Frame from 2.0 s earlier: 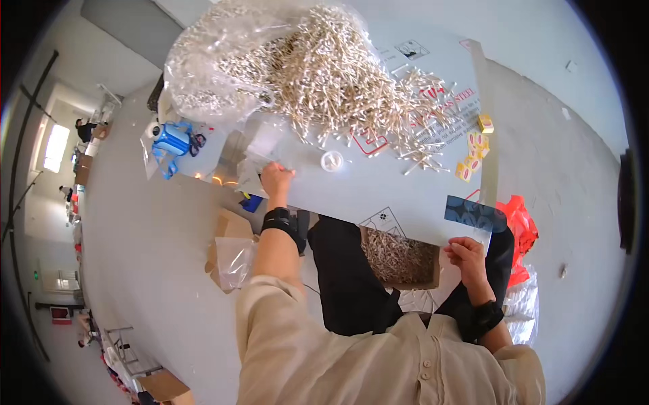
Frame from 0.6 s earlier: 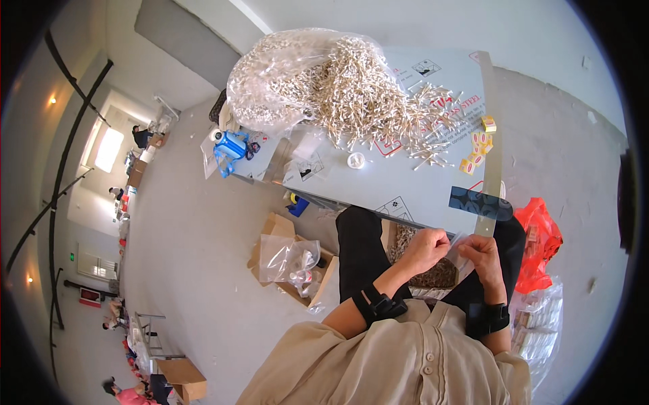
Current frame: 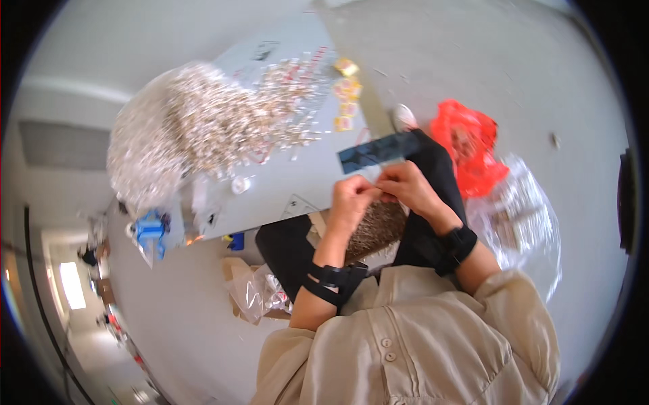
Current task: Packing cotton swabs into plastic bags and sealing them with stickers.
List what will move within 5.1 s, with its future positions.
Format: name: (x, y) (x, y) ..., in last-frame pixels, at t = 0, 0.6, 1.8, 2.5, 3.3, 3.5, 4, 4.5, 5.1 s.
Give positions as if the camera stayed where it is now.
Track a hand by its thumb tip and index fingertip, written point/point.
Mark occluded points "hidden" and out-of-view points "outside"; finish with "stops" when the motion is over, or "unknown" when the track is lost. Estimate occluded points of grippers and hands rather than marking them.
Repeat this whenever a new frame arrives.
small clear plastic bag: (377, 186) (401, 165) (423, 138) (399, 149) (400, 154) (401, 154) stops
left hand: (378, 191)/(374, 196) (376, 165)/(386, 158) (403, 135)/(410, 131) (381, 140)/(381, 139) (378, 161)/(375, 154) (375, 171)/(374, 166) (313, 156)/(315, 158) (324, 161)/(321, 164) (306, 157)/(309, 159)
right hand: (377, 185)/(380, 192) (388, 186)/(390, 186) (415, 149)/(411, 154) (387, 167)/(394, 170) (414, 149)/(415, 153) (420, 148)/(421, 149) (330, 252)/(328, 232) (330, 249)/(324, 229) (327, 211)/(327, 203)

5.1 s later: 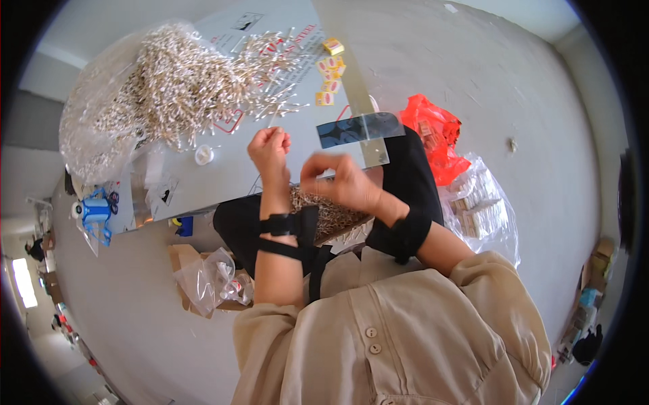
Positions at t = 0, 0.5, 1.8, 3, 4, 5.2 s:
left hand: (280, 127)/(282, 130) (383, 206)/(388, 165) (441, 234)/(444, 204) (411, 191)/(413, 170) (421, 195)/(430, 166) (437, 175)/(425, 165)
right hand: (308, 182)/(308, 174) (378, 99)/(375, 103) (416, 81)/(413, 84) (376, 96)/(376, 99) (399, 99)/(399, 98) (437, 79)/(433, 81)

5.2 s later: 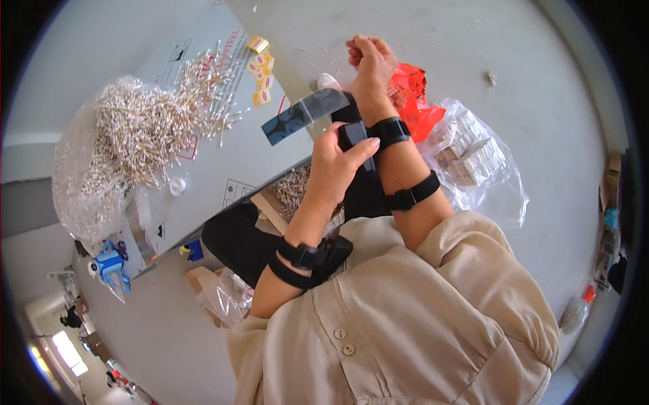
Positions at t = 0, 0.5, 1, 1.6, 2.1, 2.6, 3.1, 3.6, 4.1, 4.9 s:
left hand: (377, 138)/(366, 131) (248, 117)/(256, 115) (196, 138)/(202, 135) (198, 120)/(204, 116) (223, 107)/(229, 104) (233, 116)/(238, 115) (235, 126)/(238, 124) (235, 127)/(239, 124) stops
right hand: (358, 36)/(355, 40) (327, 91)/(326, 96) (285, 155)/(289, 159) (289, 152)/(292, 156) (303, 109)/(301, 113) (309, 91)/(302, 92) (301, 94)/(298, 96) (301, 96)/(297, 96) (306, 92)/(302, 92) (342, 77)/(335, 75)

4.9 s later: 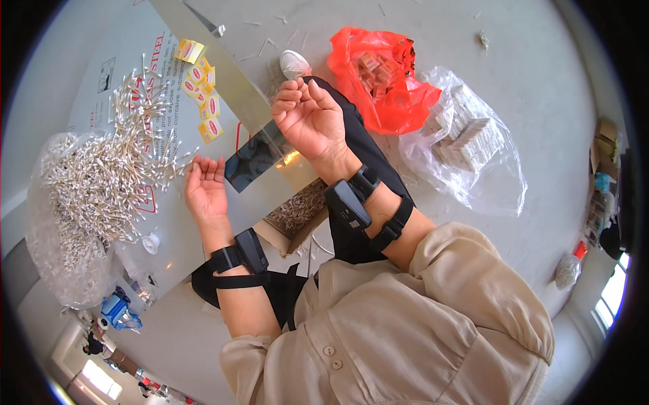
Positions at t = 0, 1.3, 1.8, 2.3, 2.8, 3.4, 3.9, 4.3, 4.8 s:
small bunch of cotton swabs: hidden (191, 162) (215, 159) (226, 183) (227, 186) (227, 183) stops
left hand: (194, 165)/(197, 158) (193, 187)/(185, 185) (209, 173)/(205, 172) (206, 197)/(198, 196) (199, 181)/(191, 180) (207, 185)/(200, 184) (205, 186)/(198, 188) stops
right hand: (312, 82)/(302, 80) (254, 175)/(250, 170) (249, 175)/(244, 170) (237, 177)/(235, 176) (239, 183)/(228, 170) (236, 178)/(226, 166) (236, 177)/(227, 165) (233, 184)/(216, 169) (232, 186)/(213, 167)

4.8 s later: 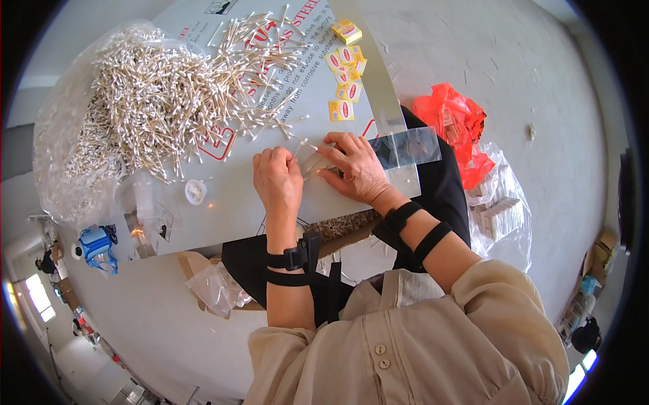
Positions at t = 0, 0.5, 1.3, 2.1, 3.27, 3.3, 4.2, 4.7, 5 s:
small bunch of cotton swabs: (313, 164) (315, 162) (319, 166) (311, 171) (324, 182) (325, 182) (333, 178) stops
left hand: (293, 161)/(289, 162) (296, 160)/(292, 162) (309, 168)/(308, 166) (340, 230)/(334, 228) (311, 187)/(306, 180) (314, 186)/(309, 180) (433, 244)/(426, 227) (469, 273)/(468, 265) (505, 284)/(518, 267)
right hand: (326, 172)/(320, 146) (332, 167)/(328, 147) (336, 162)/(326, 149) (335, 158)/(329, 144) (343, 180)/(345, 177) (344, 180)/(346, 176) (370, 91)/(372, 90) (425, 73)/(427, 70) (393, 113)/(392, 104)

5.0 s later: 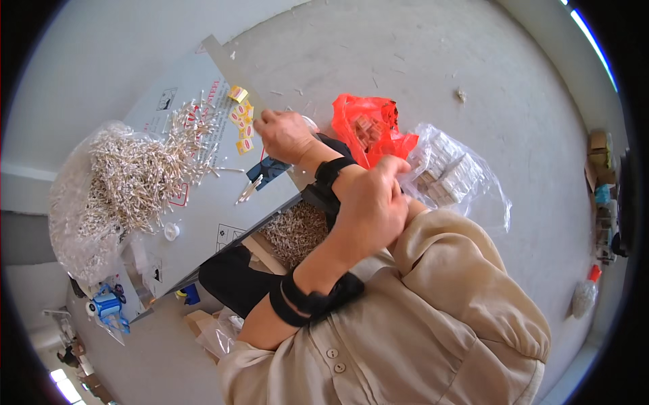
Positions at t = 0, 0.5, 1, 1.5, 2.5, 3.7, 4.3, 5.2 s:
small bunch of cotton swabs: (249, 188) (249, 188) (249, 188) (249, 188) (248, 188) (248, 186) (248, 179) (235, 189)
single cotton swab: (230, 169) (230, 169) (230, 169) (230, 169) (243, 180) hidden hidden hidden
left hand: (401, 198)/(404, 176) (375, 241)/(383, 222) (452, 232)/(455, 209) (391, 240)/(405, 217) (231, 188)/(227, 187) (217, 190)/(214, 185) (241, 154)/(236, 148) (170, 182)/(172, 184)
right hand: (270, 129)/(267, 123) (356, 25)/(355, 24) (288, 89)/(289, 88) (372, 32)/(375, 34) (266, 176)/(266, 173) (274, 189)/(266, 182) (267, 184)/(262, 175) (243, 295)/(227, 288)

